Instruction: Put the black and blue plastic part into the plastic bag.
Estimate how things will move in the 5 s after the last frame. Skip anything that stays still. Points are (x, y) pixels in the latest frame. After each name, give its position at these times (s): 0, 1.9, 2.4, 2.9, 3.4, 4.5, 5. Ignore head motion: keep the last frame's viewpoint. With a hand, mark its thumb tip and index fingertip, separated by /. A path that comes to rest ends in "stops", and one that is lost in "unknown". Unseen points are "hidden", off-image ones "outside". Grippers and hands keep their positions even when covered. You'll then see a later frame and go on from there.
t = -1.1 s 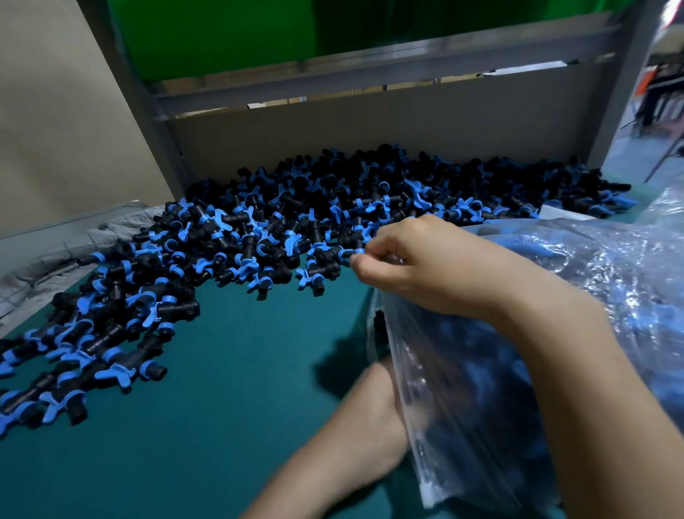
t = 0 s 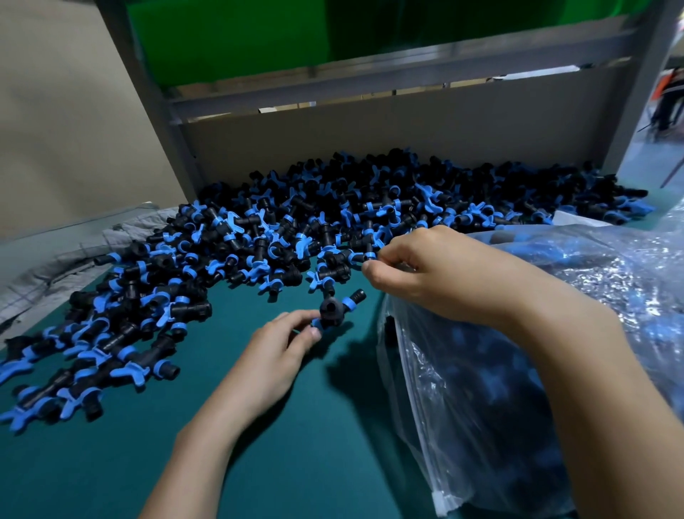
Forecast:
clear plastic zip bag of parts: (529, 369) (525, 372) (532, 363) (524, 372) (517, 363) (515, 363) (523, 363)
black and blue plastic valve: (323, 278) (323, 278) (327, 278) (309, 296) (308, 291) (269, 303) hidden
left hand: (317, 329)/(325, 315) (407, 342)/(423, 329) (329, 287)/(311, 283) (278, 304)/(278, 311) (280, 300)/(278, 307) (272, 297)/(281, 287) (400, 335)/(405, 318)
right hand: (362, 263)/(417, 275) (358, 277)/(405, 294) (356, 275)/(407, 293) (359, 278)/(409, 291) (362, 279)/(408, 293) (361, 278)/(411, 295) (351, 259)/(402, 276)

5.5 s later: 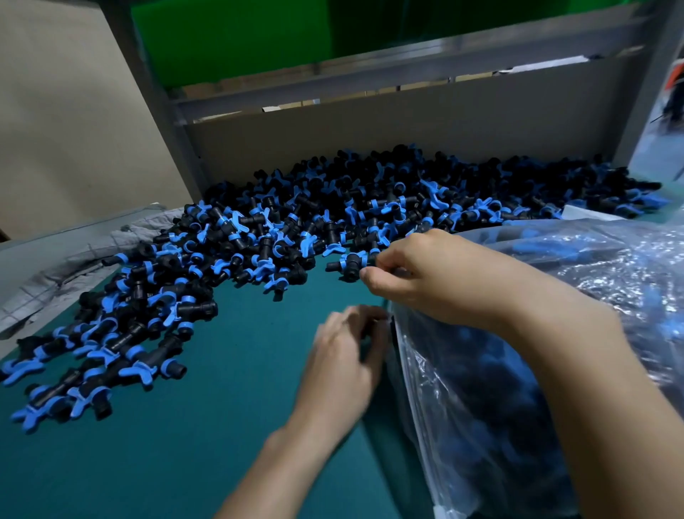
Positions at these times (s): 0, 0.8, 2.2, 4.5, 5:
clear plastic zip bag of parts: (534, 369) (543, 365) (530, 361) hidden (509, 369)
black and blue plastic valve: (283, 279) (287, 281) (209, 291) hidden hidden
black and blue plastic valve: (154, 361) (154, 361) (154, 361) (154, 361) (208, 342)
black and blue plastic valve: (96, 391) (96, 391) (96, 391) (96, 391) (136, 359)
left hand: (383, 335)/(385, 324) (260, 293)/(263, 289) (250, 304)/(244, 288) unknown

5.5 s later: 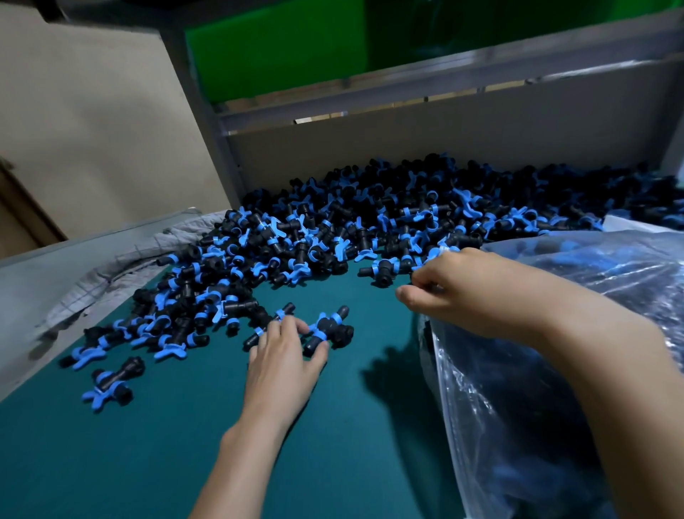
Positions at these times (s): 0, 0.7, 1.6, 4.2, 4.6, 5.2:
clear plastic zip bag of parts: (550, 375) (551, 381) (548, 376) (582, 375) (609, 375) (593, 373)
black and blue plastic valve: (328, 330) (331, 309) (274, 311) hidden hidden hidden
left hand: (325, 337)/(307, 329) (307, 313)/(313, 310) (284, 312)/(292, 302) unknown
right hand: (395, 283)/(447, 296) (395, 284)/(447, 297) (395, 284)/(448, 298) (384, 281)/(437, 289) (385, 266)/(430, 278) (386, 268)/(425, 286)

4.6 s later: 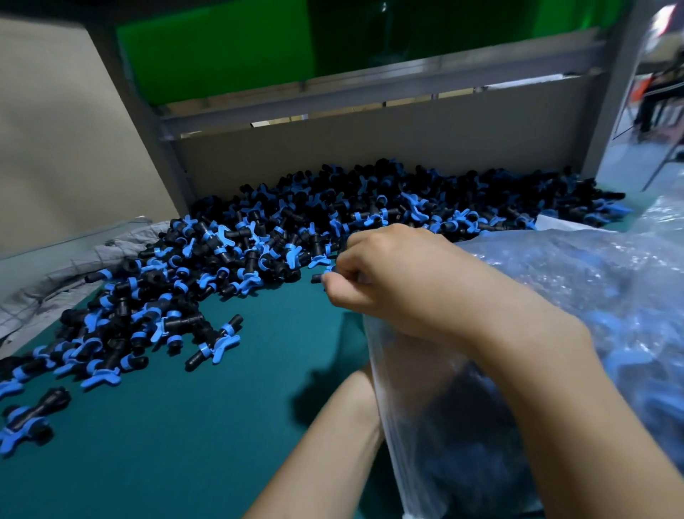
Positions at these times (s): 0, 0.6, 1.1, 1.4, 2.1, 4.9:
clear plastic zip bag of parts: (524, 369) (511, 369) (492, 378) (492, 378) (495, 379) (518, 371)
black and blue plastic valve: (213, 340) (213, 340) (217, 333) (273, 318) (316, 317) hidden
right hand: (320, 274)/(367, 283) (321, 275)/(363, 291) (339, 247)/(337, 263) (400, 272)/(338, 316) (385, 273)/(380, 300) (379, 271)/(378, 298)

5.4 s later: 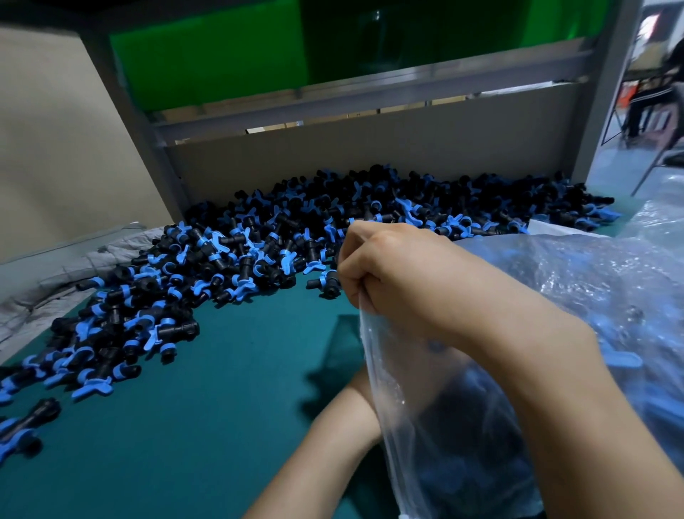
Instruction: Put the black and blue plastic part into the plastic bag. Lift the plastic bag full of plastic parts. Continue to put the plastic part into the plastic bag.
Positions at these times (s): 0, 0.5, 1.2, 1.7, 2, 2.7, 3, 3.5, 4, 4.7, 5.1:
clear plastic zip bag of parts: (513, 375) (517, 371) (612, 395) (616, 383) (609, 375) (666, 208) (619, 203) outside outside outside (598, 379)
right hand: (373, 285)/(373, 308) (370, 281)/(374, 308) (394, 293)/(359, 291) outside/(406, 512) (429, 489)/(443, 505) unknown

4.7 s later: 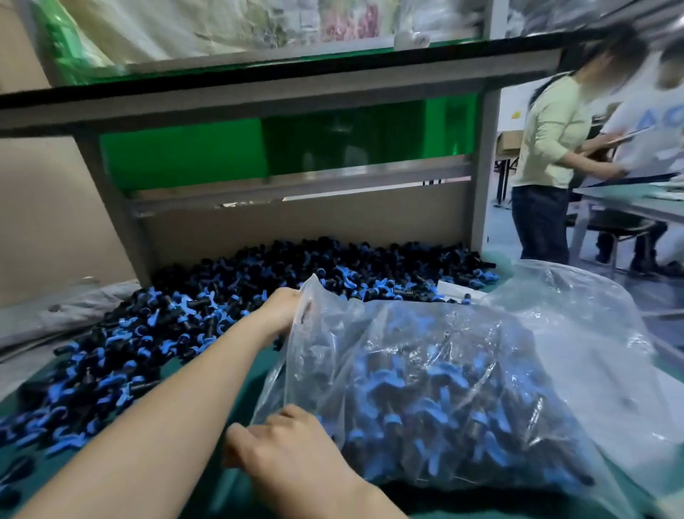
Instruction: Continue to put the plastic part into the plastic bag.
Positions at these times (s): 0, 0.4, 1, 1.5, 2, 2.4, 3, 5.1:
clear plastic zip bag of parts: (438, 391) (414, 396) (394, 395) (359, 397) (353, 395) (347, 397) (347, 399) (337, 404)
black and blue plastic valve: hidden hidden hidden hidden (191, 381) (228, 382) (191, 380) hidden
left hand: (314, 308)/(308, 317) (266, 355)/(272, 365) (227, 415)/(240, 410) (160, 406)/(135, 408) (163, 389)/(163, 389) (194, 384)/(201, 381) (167, 391)/(175, 399) (243, 390)/(254, 387)
right hand: (241, 491)/(250, 475) (239, 516)/(252, 492) (221, 405)/(193, 410) (260, 356)/(245, 370) (272, 337)/(259, 352) (278, 338)/(268, 356) (285, 330)/(255, 357) (269, 336)/(249, 360)

